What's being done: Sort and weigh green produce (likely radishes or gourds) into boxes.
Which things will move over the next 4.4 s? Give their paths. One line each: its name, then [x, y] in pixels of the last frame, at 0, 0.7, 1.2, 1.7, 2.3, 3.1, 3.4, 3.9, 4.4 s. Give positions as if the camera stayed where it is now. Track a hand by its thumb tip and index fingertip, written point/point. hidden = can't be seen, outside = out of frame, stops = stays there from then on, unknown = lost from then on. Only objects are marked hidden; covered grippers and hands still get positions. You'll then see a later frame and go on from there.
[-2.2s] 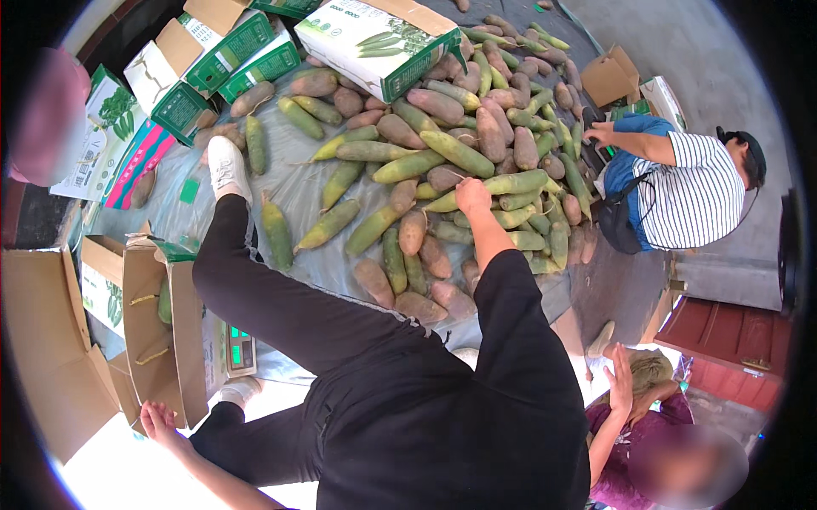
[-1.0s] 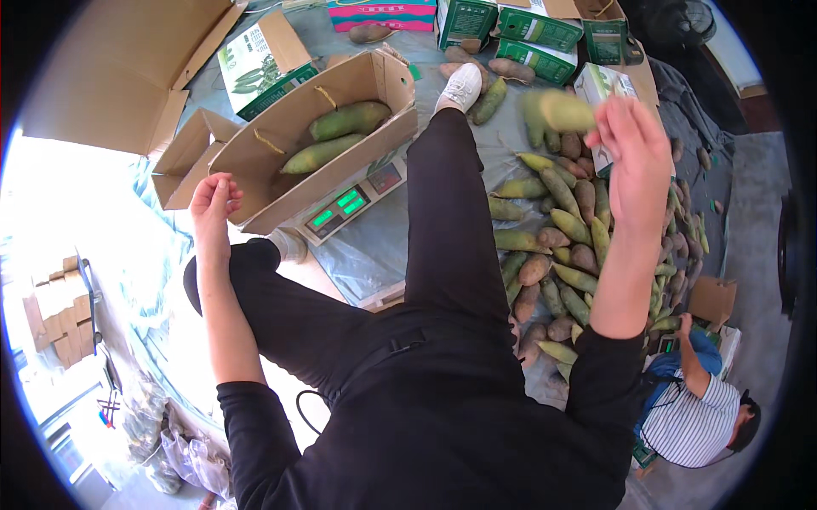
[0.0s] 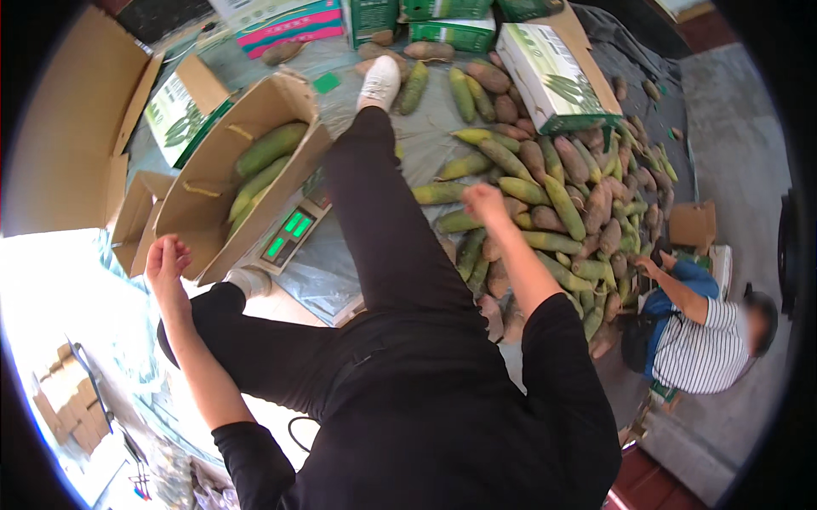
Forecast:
left hand: [166, 242]/[173, 239] [166, 236]/[176, 236] [161, 242]/[173, 241] [158, 245]/[168, 243] [162, 241]/[172, 242] [204, 263]/[225, 284] outside/[497, 506] [339, 344]/[316, 356] [131, 249]/[152, 271]
right hand: [461, 189]/[461, 199] [438, 261]/[442, 263] [438, 260]/[439, 264] [427, 264]/[430, 266] [429, 264]/[433, 263] [422, 264]/[425, 262] [427, 263]/[426, 263] [439, 258]/[438, 261] [458, 220]/[456, 220]

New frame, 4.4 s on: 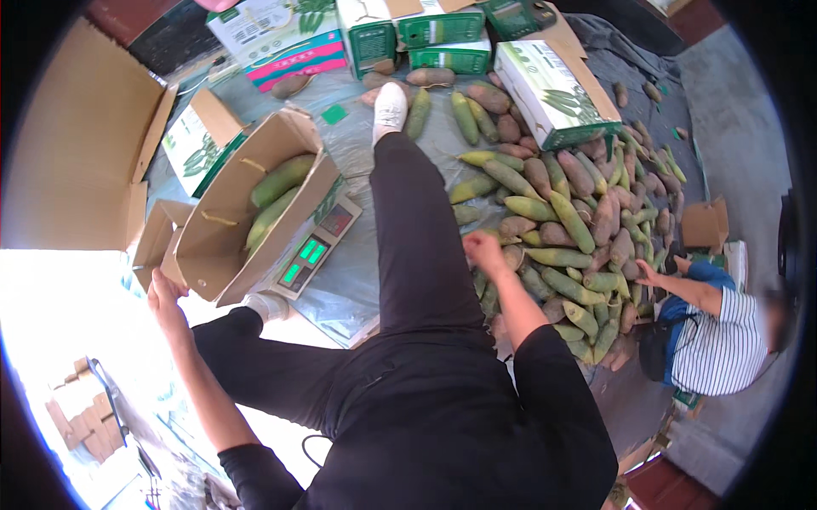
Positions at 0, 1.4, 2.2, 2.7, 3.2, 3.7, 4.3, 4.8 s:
tapered green radish: [465, 214] [465, 214] [465, 214] [465, 214] [465, 214] [465, 214] [449, 213] [436, 185]
left hand: [153, 271]/[173, 292] [189, 275]/[183, 277] [199, 280]/[200, 282] [200, 278]/[201, 280] [193, 275]/[195, 280] [187, 275]/[190, 283] [187, 283]/[190, 287] [193, 280]/[196, 281]
right hand: [466, 242]/[464, 242] [319, 126]/[324, 121] [304, 133]/[315, 131] [318, 107]/[322, 106] [472, 186]/[475, 184] [452, 258]/[452, 254] [405, 229]/[403, 228] [436, 220]/[434, 217]

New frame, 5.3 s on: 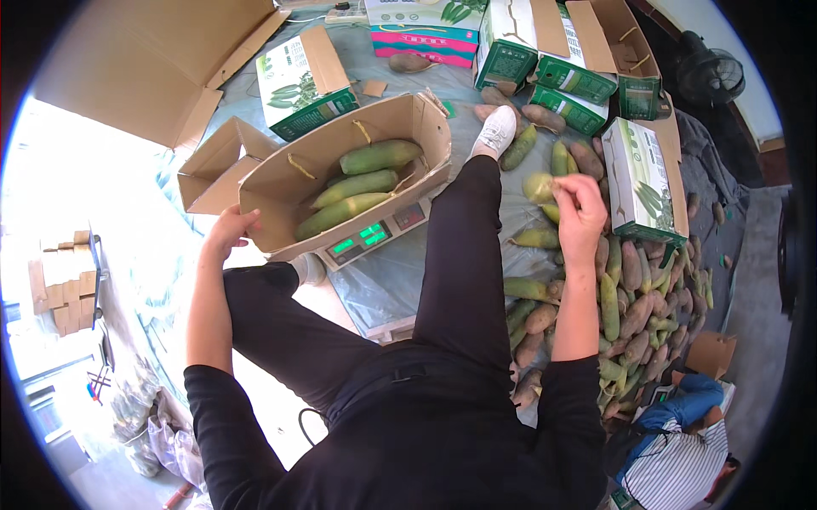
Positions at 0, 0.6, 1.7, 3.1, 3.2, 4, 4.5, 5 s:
open cardboard produce box with rope handles: [345, 176] [341, 178] [347, 176] [232, 180] [209, 231] [294, 417] [279, 409] [279, 409]
tapered green radish: [540, 187] [318, 185] [270, 188] [270, 188] [270, 188] [270, 188] [270, 188] hidden
left hand: [257, 211]/[255, 215] [255, 214]/[256, 217] [255, 212]/[256, 215] [158, 265]/[165, 262] [162, 306]/[171, 305] [285, 450]/[290, 450] [219, 421]/[214, 426] [226, 211]/[224, 195]
right hand: [560, 189]/[562, 183] [345, 165]/[346, 161] [435, 130]/[438, 119] [243, 88]/[257, 70] [208, 146]/[223, 118] [268, 352]/[258, 339] [290, 178]/[286, 165] [534, 147]/[530, 137]

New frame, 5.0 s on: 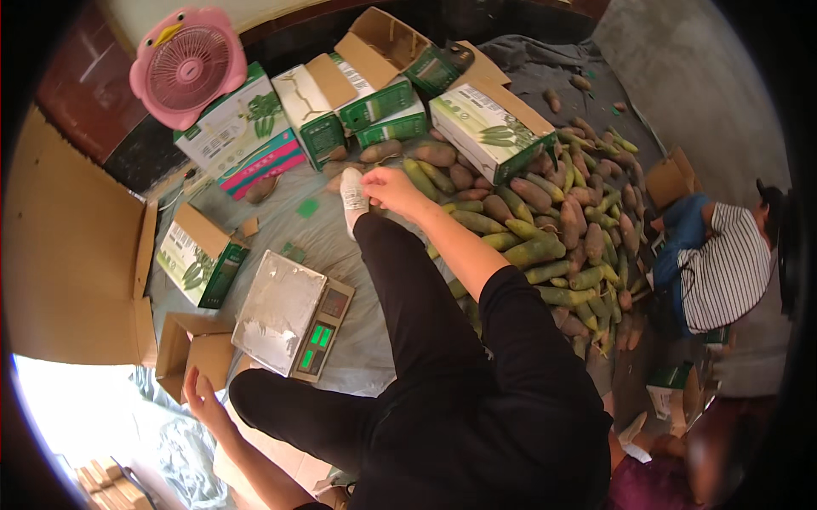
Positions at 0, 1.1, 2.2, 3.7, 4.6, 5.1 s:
white and green cardboard box with long flap: [493, 130] [490, 124] [497, 130] [482, 195] [323, 121] [246, 286]
left hand: [203, 378]/[194, 368] [229, 351]/[223, 339] [231, 347]/[223, 336] [225, 358]/[218, 347] [222, 381]/[214, 370] [219, 390]/[212, 380]
right hand: [363, 190]/[358, 185] [482, 167]/[503, 170] [534, 157]/[557, 154] [489, 195]/[490, 193] [342, 195]/[332, 184] [281, 303]/[282, 305]

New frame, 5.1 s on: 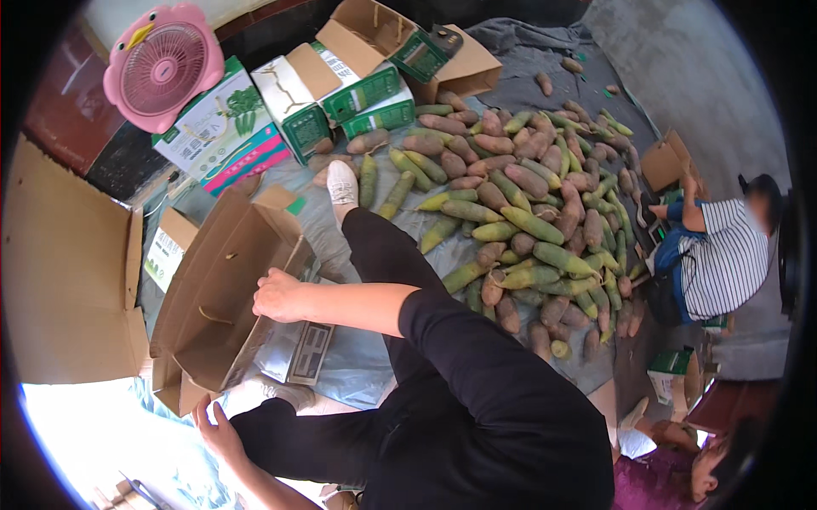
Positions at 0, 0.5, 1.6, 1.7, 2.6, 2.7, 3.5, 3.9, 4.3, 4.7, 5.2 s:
white and green cardboard box with long flap: [232, 296] [246, 300] [248, 297] [249, 297] [245, 304] [248, 299] [233, 307] [233, 315] [241, 308] [247, 315] [248, 309]
thick green radish: [562, 259] [562, 259] [562, 259] [562, 259] [552, 250] [555, 249] [355, 168] [244, 263] hidden hidden hidden
left hand: [215, 406]/[207, 397] [210, 401]/[204, 393] [260, 347]/[252, 337] [261, 346]/[253, 337] [260, 357]/[253, 352] [260, 357]/[253, 352] [268, 354]/[261, 354] [268, 356]/[261, 361] [266, 356]/[260, 355] stops
right hand: [270, 311]/[271, 313] [260, 310]/[258, 303] [481, 280]/[480, 281] [485, 280]/[484, 281] [593, 239]/[584, 236] [592, 237]/[583, 234] [398, 118]/[383, 125] [210, 223]/[213, 240] [253, 309]/[257, 299] [300, 233]/[299, 232] [496, 264]/[497, 265]

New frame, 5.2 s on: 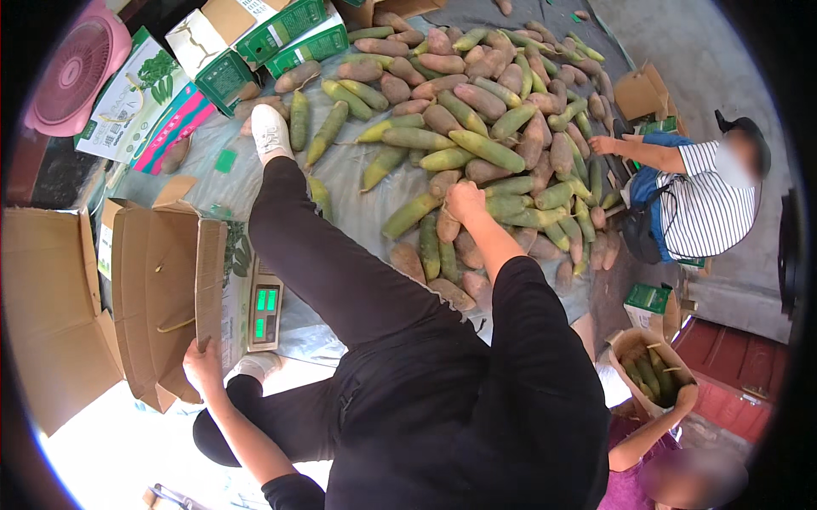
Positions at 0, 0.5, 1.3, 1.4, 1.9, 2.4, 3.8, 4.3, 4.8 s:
green radish with long root: [504, 207] [498, 208] hidden hidden hidden [162, 307] hidden [218, 300] [218, 300]
dull green radish: hidden hidden hidden hidden hidden [473, 238] [467, 204] [464, 200] [321, 141]
right hand: [450, 197]/[451, 196] [445, 222]/[447, 216] [398, 191]/[396, 189] [406, 181]/[404, 181] [248, 142]/[241, 136] [124, 280]/[123, 282] [466, 217]/[470, 191] [465, 216]/[470, 193] [356, 129]/[364, 87]

